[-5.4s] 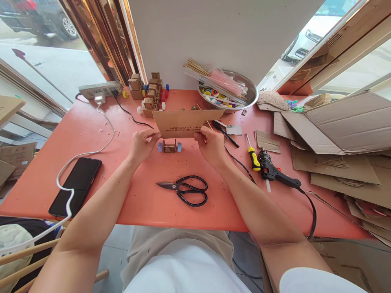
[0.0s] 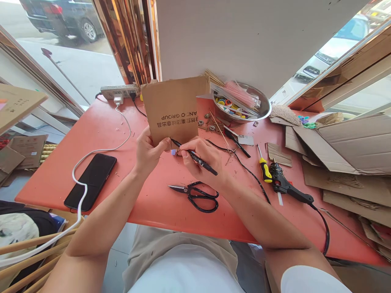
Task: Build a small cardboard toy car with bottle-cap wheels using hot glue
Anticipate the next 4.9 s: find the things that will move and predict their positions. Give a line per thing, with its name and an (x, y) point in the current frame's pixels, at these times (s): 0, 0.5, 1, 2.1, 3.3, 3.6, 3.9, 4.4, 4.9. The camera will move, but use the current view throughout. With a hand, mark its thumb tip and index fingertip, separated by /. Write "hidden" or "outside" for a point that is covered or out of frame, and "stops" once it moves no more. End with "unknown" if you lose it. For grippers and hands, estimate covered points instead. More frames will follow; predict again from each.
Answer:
printed brown cardboard sheet: (173, 112) (176, 115) (180, 117) (186, 121) (162, 112) (164, 116) (168, 120) (181, 126) (182, 127)
black scissors: (195, 194) (195, 194) (195, 194) (195, 194) (194, 189) (210, 170) (207, 176) (211, 177) (209, 178)
black marker pen: (195, 157) (196, 156) (199, 153) (206, 150) (232, 163) stops
left hand: (171, 140)/(161, 137) (173, 141)/(163, 138) (178, 144)/(168, 138) (184, 148)/(173, 142) (167, 136)/(159, 130) (168, 135)/(157, 129) (177, 139)/(165, 133) (188, 148)/(177, 143) (188, 149)/(177, 148)
right hand: (182, 151)/(178, 156) (183, 148)/(181, 155) (187, 144)/(186, 153) (194, 140)/(191, 150) (198, 196)/(198, 194) (206, 174)/(197, 182) (204, 181)/(192, 187) (195, 181)/(190, 184) (192, 181)/(193, 187)

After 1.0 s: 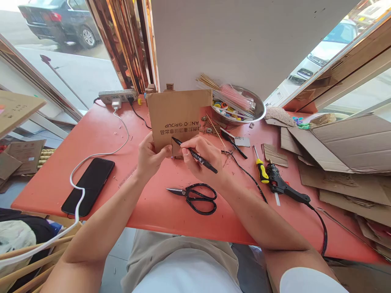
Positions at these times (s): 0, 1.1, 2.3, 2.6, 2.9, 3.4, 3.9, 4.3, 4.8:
printed brown cardboard sheet: (177, 121) (182, 125) (159, 117) (161, 120) (164, 124) (178, 130) (178, 130) (175, 128) (179, 127)
black scissors: (194, 195) (194, 195) (192, 192) (205, 173) (202, 178) (207, 179) (205, 180) (203, 178) (209, 179)
black marker pen: (195, 155) (202, 153) (228, 165) stops
left hand: (175, 147)/(165, 142) (180, 151)/(170, 145) (164, 139)/(156, 134) (165, 139)/(155, 132) (174, 142)/(162, 136) (185, 151)/(174, 146) (185, 152)/(174, 152) (182, 150)/(170, 152) (189, 156)/(176, 167)
right hand: (184, 148)/(183, 156) (190, 143)/(188, 153) (197, 198)/(197, 196) (202, 177)/(194, 184) (200, 184)/(190, 190) (192, 184)/(187, 186) (189, 184)/(191, 189) (184, 183)/(199, 192) (198, 185)/(198, 192)

